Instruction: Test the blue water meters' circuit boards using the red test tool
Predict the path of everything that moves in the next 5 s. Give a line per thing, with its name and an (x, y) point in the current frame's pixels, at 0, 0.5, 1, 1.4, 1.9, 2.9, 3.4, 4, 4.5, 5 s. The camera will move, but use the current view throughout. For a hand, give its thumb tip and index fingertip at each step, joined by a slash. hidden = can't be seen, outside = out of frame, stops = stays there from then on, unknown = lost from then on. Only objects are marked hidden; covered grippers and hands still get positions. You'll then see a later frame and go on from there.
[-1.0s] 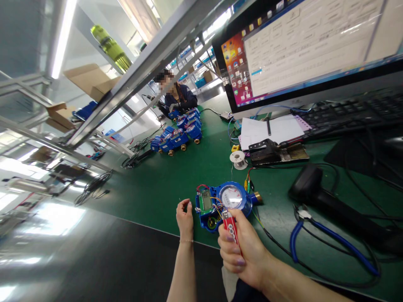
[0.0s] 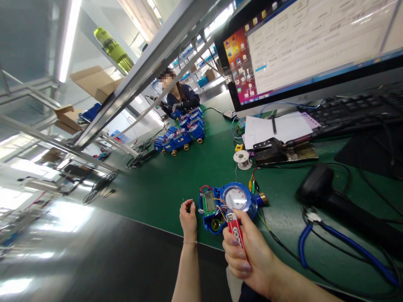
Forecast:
red lighter: (237, 234) (237, 234) (231, 240) (233, 238) (260, 209) (280, 192) (269, 182) stops
blue water meter with exposed circuit board: (228, 206) (228, 206) (228, 206) (228, 206) (228, 206) (228, 206) (227, 206) (211, 201) stops
left hand: (193, 203)/(192, 201) (193, 203)/(192, 201) (192, 203)/(192, 201) (192, 203)/(192, 201) (200, 217)/(195, 212) (189, 224)/(179, 186) (207, 236)/(192, 191) (222, 221)/(193, 214) (210, 215)/(187, 203) (208, 212)/(200, 196)
right hand: (233, 213)/(236, 241) (232, 216)/(236, 240) (228, 218)/(231, 248) (226, 219)/(231, 244) (240, 212)/(240, 211) (277, 193)/(267, 179) (241, 242)/(237, 225) (225, 186)/(216, 188) (226, 173)/(217, 180) (230, 185)/(224, 184)

